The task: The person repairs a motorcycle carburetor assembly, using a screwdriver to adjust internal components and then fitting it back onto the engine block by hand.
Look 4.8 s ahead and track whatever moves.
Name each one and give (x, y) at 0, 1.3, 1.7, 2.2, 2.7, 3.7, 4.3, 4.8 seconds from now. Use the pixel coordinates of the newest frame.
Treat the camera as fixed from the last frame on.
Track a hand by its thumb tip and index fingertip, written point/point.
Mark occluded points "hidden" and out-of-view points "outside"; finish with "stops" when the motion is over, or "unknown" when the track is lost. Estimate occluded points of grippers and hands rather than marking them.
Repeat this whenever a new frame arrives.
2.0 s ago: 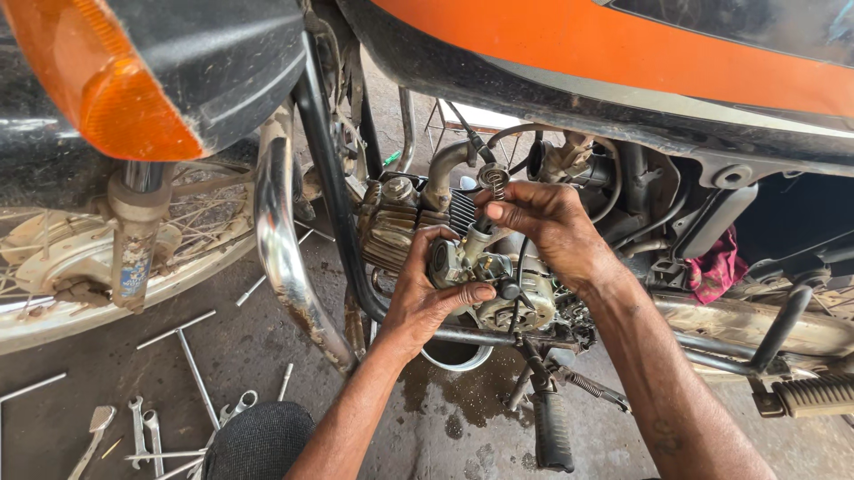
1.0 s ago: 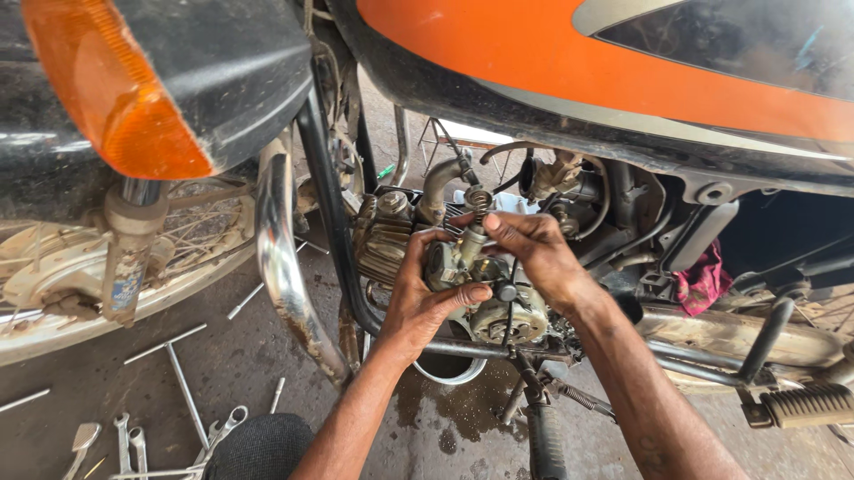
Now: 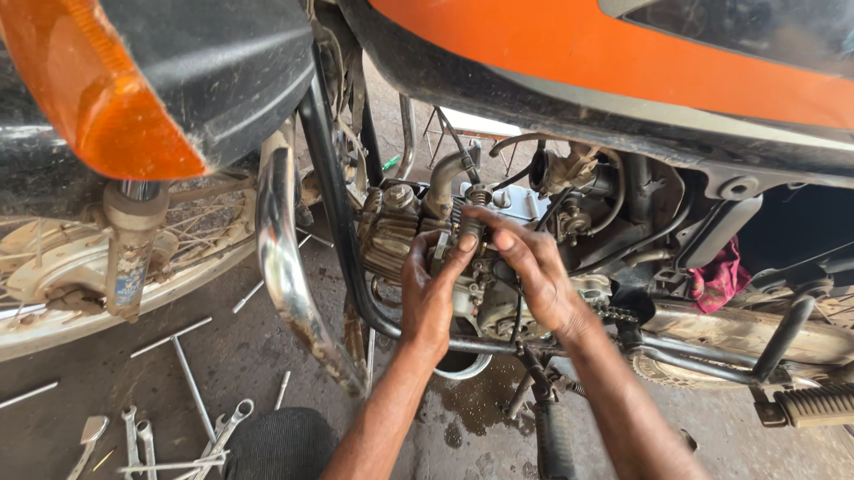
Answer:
metal carburetor: (460, 256) (452, 249) (449, 250) (452, 249) (453, 252) (455, 245) (469, 233) (465, 237)
throttle cable cap with spring and slide: (478, 196) (462, 204) (465, 201) (466, 206) (465, 208) (466, 198) (481, 191) (480, 199)
left hand: (466, 248)/(454, 238) (461, 236)/(439, 225) (461, 235)/(443, 227) (461, 239)/(446, 226) (461, 242)/(453, 226) (464, 230)/(451, 218) (484, 226)/(461, 211) (478, 225)/(464, 214)
right hand: (500, 239)/(472, 207) (472, 210)/(459, 205) (456, 203)/(462, 210) (470, 204)/(465, 216) (477, 210)/(458, 207) (475, 198)/(466, 205) (492, 199)/(472, 190) (497, 201)/(477, 199)

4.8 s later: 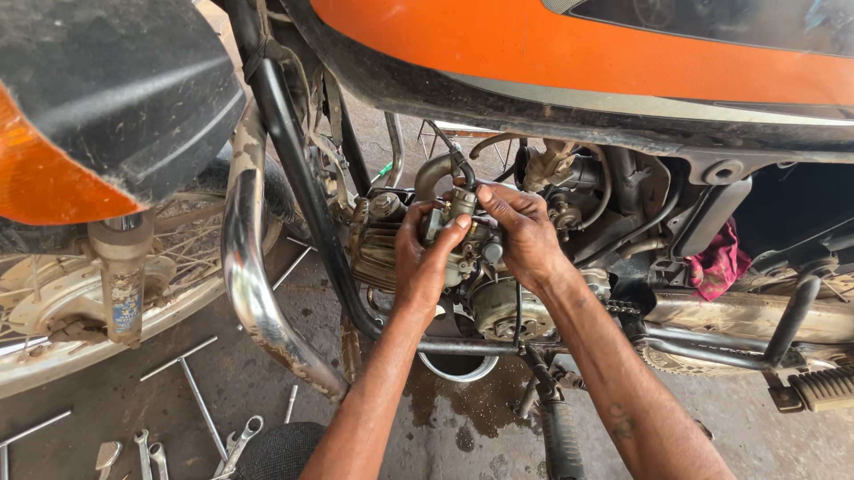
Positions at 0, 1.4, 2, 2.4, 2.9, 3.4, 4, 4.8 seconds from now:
left hand: (463, 222)/(450, 211) (458, 219)/(443, 210) (461, 228)/(438, 210) (455, 226)/(433, 212) (461, 225)/(426, 209) (461, 226)/(428, 209) (460, 223)/(434, 207) (464, 221)/(443, 202)
right hand: (481, 196)/(462, 195) (474, 195)/(464, 201) (466, 196)/(449, 188) (472, 195)/(453, 192) (458, 202)/(461, 198) (436, 189)/(468, 213) (457, 195)/(459, 194) (456, 203)/(461, 195)

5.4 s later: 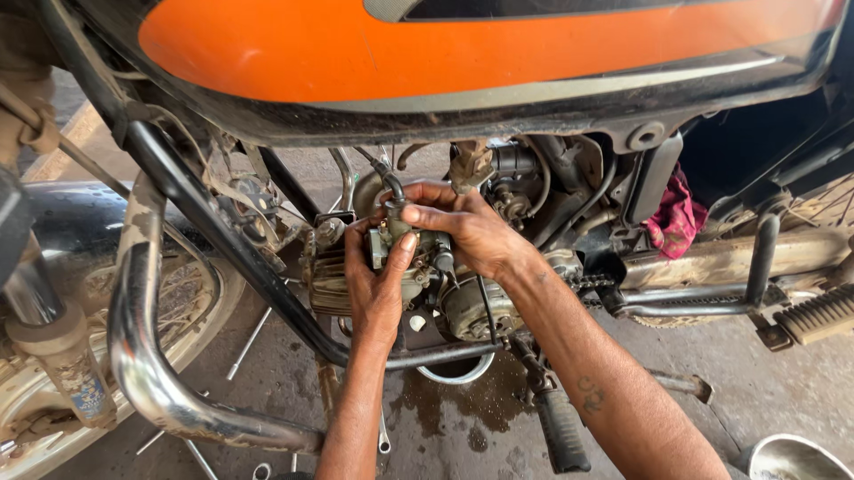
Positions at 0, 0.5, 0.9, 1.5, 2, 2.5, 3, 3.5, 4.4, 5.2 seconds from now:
throttle cable cap with spring and slide: (398, 209) (405, 212) (397, 210) (393, 212) (398, 213) (395, 213) (394, 211) (397, 210) (396, 217) (404, 193)
thin black rubber hose: (486, 301) (489, 313) (475, 312) (477, 314) (484, 312) (478, 307) (475, 310) (478, 312) (540, 235) (501, 267)
left hand: (406, 241)/(386, 222) (410, 242)/(386, 224) (406, 242)/(382, 221) (406, 242)/(381, 225) (405, 242)/(383, 227) (407, 242)/(381, 227) (406, 241)/(378, 228) (408, 244)/(380, 227) (406, 243)/(380, 231) (455, 263)/(395, 205)
right hand: (404, 220)/(400, 204) (395, 227)/(401, 198) (389, 227)/(394, 211) (390, 229)/(398, 208) (390, 232)/(395, 208) (399, 224)/(395, 207) (394, 224)/(393, 207) (397, 217)/(388, 208) (475, 187)/(470, 192) (482, 181)/(473, 154)

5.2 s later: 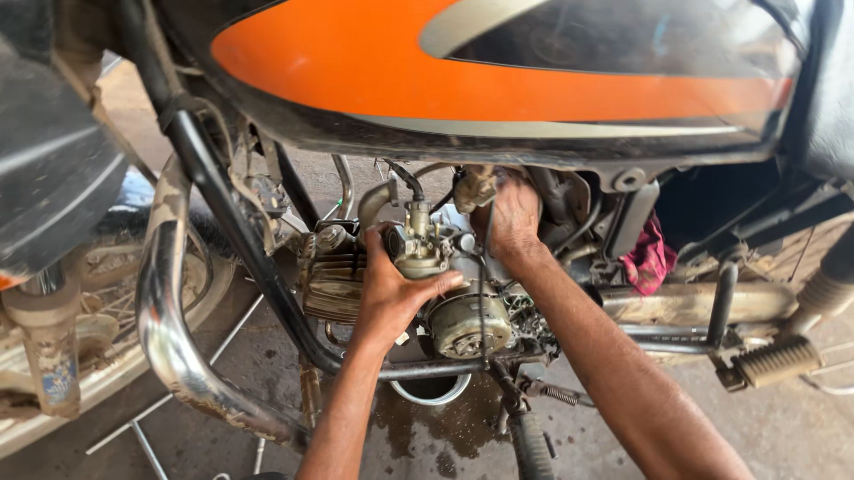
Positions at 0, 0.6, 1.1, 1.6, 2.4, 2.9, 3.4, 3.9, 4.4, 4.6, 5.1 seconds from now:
metal carburetor: (419, 245) (432, 222) (434, 226) (432, 220) (424, 224) (423, 220) (423, 220) (422, 220) (425, 224) stops
throttle cable cap with spring and slide: (418, 208) (433, 186) (428, 191) (430, 188) (423, 192) stops
left hand: (459, 277)/(407, 218) (473, 241)/(419, 197) (469, 234)/(456, 220) (466, 230)/(449, 216) (450, 231)/(442, 218) (449, 229)/(441, 215) (449, 229)/(441, 216) (443, 225)/(442, 223) (445, 228)/(435, 219) (455, 227)/(436, 214) (462, 229)/(443, 217)
right hand: (485, 208)/(479, 182) (480, 237)/(476, 193) (476, 238)/(478, 224) (474, 239)/(474, 203) (471, 235)/(468, 199) (460, 252)/(467, 196) (460, 249)/(463, 200) (472, 232)/(472, 204) (466, 241)/(467, 209) stops

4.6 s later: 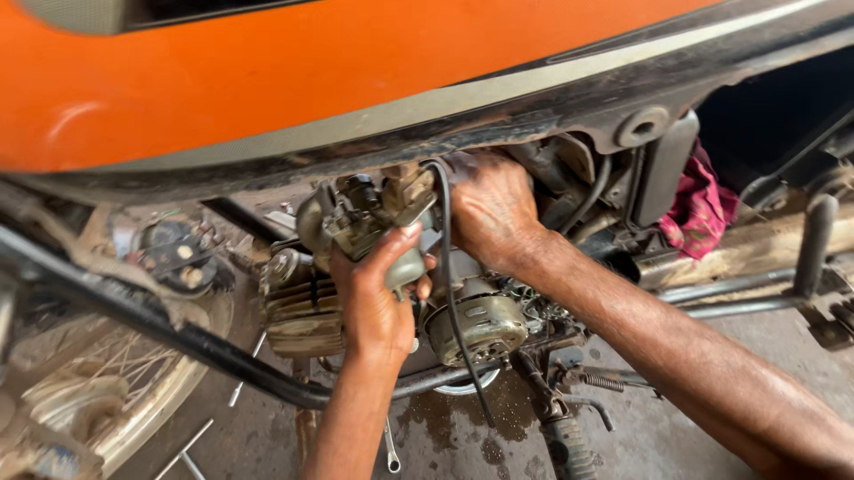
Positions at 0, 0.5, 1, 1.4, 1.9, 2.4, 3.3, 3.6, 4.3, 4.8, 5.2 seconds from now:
left hand: (411, 229)/(391, 209) (421, 229)/(401, 210) (429, 234)/(406, 213) (420, 230)/(388, 206) (420, 226)/(384, 205) (419, 226)/(350, 209) (423, 230)/(355, 204) (429, 234)/(369, 206) (423, 237)/(413, 223) (417, 236)/(408, 221) (414, 236)/(405, 221)
right hand: (449, 226)/(440, 185) (452, 221)/(444, 181) (449, 226)/(446, 186) (443, 224)/(437, 176) (452, 218)/(449, 185) (454, 215)/(452, 184) (458, 212)/(457, 190) (463, 216)/(458, 189) (464, 224)/(453, 188) (455, 232)/(420, 163) (438, 246)/(430, 160)

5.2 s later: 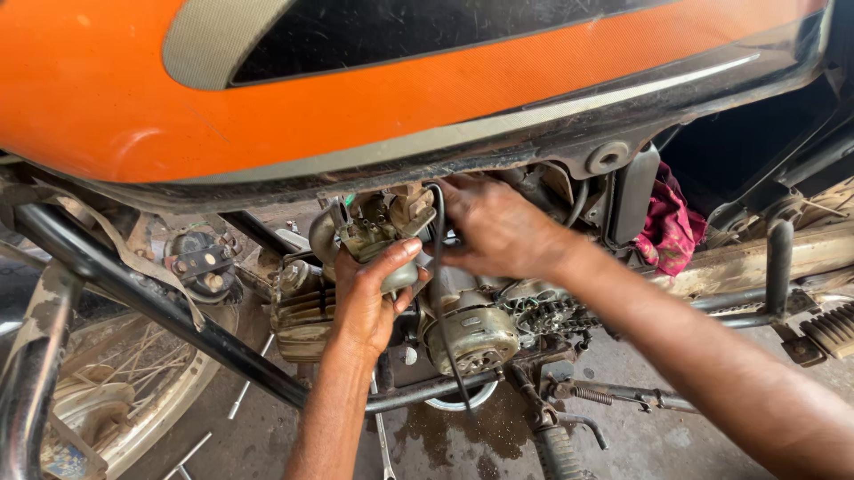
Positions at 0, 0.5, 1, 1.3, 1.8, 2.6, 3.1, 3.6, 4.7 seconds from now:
left hand: (413, 247)/(405, 235) (410, 246)/(398, 230) (413, 247)/(404, 231) (411, 245)/(402, 233) (413, 241)/(408, 239) (419, 247)/(382, 228) (425, 241)/(387, 222) (420, 240)/(376, 216) (421, 240)/(368, 214)
right hand: (434, 258)/(428, 182) (441, 259)/(428, 198) (454, 256)/(447, 183) (462, 242)/(443, 165) (440, 230)/(433, 186) (445, 244)/(434, 197) (448, 246)/(435, 189) (441, 242)/(437, 199) (447, 233)/(446, 201)

